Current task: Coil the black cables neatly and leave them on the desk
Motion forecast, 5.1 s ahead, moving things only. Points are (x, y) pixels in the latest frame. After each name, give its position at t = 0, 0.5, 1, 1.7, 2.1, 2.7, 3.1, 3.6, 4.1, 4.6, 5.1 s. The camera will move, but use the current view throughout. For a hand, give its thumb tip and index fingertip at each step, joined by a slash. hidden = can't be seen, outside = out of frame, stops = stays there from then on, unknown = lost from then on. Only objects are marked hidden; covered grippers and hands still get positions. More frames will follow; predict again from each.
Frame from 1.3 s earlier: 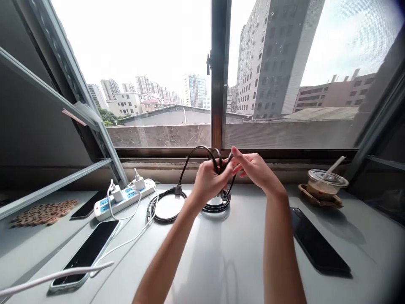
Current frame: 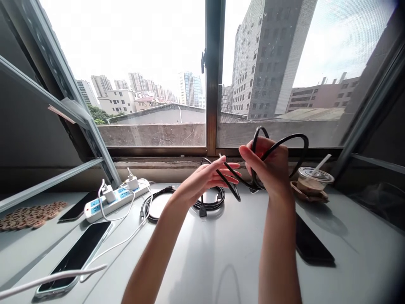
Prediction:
black HDMI cable: (259, 160) (228, 155) (206, 151) (207, 158) (202, 166) (210, 161) (205, 175) (216, 177) (214, 175) (223, 156) (206, 166)
left hand: (227, 157)/(239, 167) (174, 140)/(183, 147) (139, 130)/(157, 152) (186, 147)/(189, 170) (204, 157)/(203, 173) (183, 142)/(188, 155) (204, 154)/(211, 174) (204, 158)/(211, 154) (206, 166)/(207, 138) (204, 151)/(204, 160) (190, 153)/(179, 180)
right hand: (235, 152)/(247, 161) (252, 150)/(256, 172) (261, 149)/(263, 153) (240, 143)/(251, 154) (218, 152)/(229, 160) (233, 142)/(242, 143) (200, 178)/(204, 158) (217, 162)/(222, 146) (208, 166)/(206, 153) (228, 155)/(226, 141) (211, 158)/(209, 143)

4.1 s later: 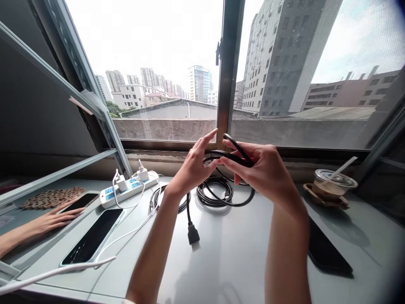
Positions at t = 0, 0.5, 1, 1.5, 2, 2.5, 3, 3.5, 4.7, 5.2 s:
black HDMI cable: (227, 171) (240, 151) (220, 160) (235, 156) (231, 130) (230, 145) (236, 158) (234, 161) (222, 169) (224, 159)
left hand: (218, 161)/(221, 131) (218, 145)/(217, 154) (206, 145)/(193, 172) (223, 153)/(221, 170) (224, 138)/(221, 154) (223, 142)/(214, 159) (226, 151)/(216, 170) (222, 134)/(216, 166) (222, 151)/(216, 168) (210, 133)/(222, 144)
right hand: (223, 160)/(220, 147) (247, 149)/(246, 134) (226, 152)/(224, 137) (245, 140)/(236, 121) (268, 125)/(261, 99) (243, 141)/(254, 108) (247, 137)/(242, 124) (246, 137)/(240, 129) (234, 143)/(226, 139) (244, 135)/(235, 130)

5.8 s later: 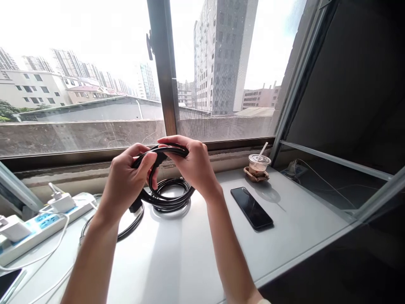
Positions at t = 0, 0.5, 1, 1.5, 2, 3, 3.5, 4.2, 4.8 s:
black HDMI cable: (165, 177) (170, 180) (167, 182) (166, 188) (163, 191) (165, 176) (169, 181) (170, 177) (173, 183)
left hand: (157, 152)/(153, 161) (163, 153)/(153, 169) (159, 153)/(152, 175) (161, 151)/(150, 187) (151, 152)/(150, 187) (150, 143)/(150, 174) (171, 163)/(153, 179) (175, 164)/(164, 169) (175, 160)/(160, 176)
right hand: (163, 149)/(157, 143) (167, 158)/(154, 147) (158, 160)/(157, 156) (159, 167)/(161, 172) (160, 175)/(160, 175) (163, 151)/(150, 144) (169, 155)/(161, 151) (168, 153)/(163, 148) (173, 156)/(168, 161)

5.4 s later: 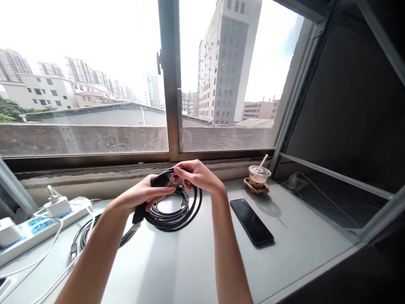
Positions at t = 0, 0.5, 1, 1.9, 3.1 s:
black HDMI cable: (171, 200) (175, 193) (168, 189) (172, 178) (159, 170)
left hand: (177, 189)/(169, 192) (175, 172)/(175, 179) (163, 160)/(162, 180) (162, 157)/(163, 174) (139, 150)/(139, 169)
right hand: (172, 170)/(173, 179) (175, 165)/(181, 176) (170, 163)/(167, 160) (161, 162)/(164, 166) (165, 156)/(168, 146)

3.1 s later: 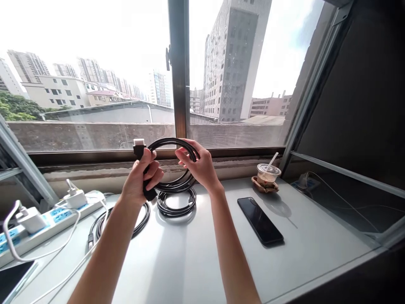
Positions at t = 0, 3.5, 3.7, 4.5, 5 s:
black HDMI cable: (170, 165) (176, 200) stops
right hand: (176, 152)/(178, 142) (200, 186)/(201, 186) stops

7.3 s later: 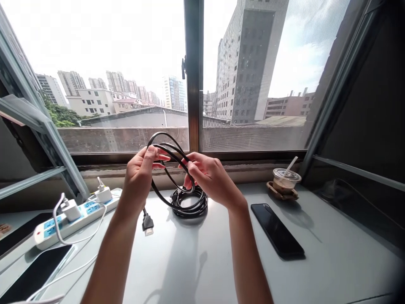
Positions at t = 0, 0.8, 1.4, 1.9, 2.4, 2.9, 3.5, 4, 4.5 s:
black HDMI cable: (170, 171) (184, 171) (180, 207) (189, 197) (183, 194) (188, 201) (188, 209) (187, 202) (199, 200)
right hand: (186, 166)/(182, 171) (262, 128)/(241, 135) (154, 204)/(166, 211) (189, 163)/(190, 176) (200, 161)/(199, 169) (213, 158)/(209, 170) (199, 173)/(197, 180) (224, 148)/(219, 156) (245, 139)/(236, 151)

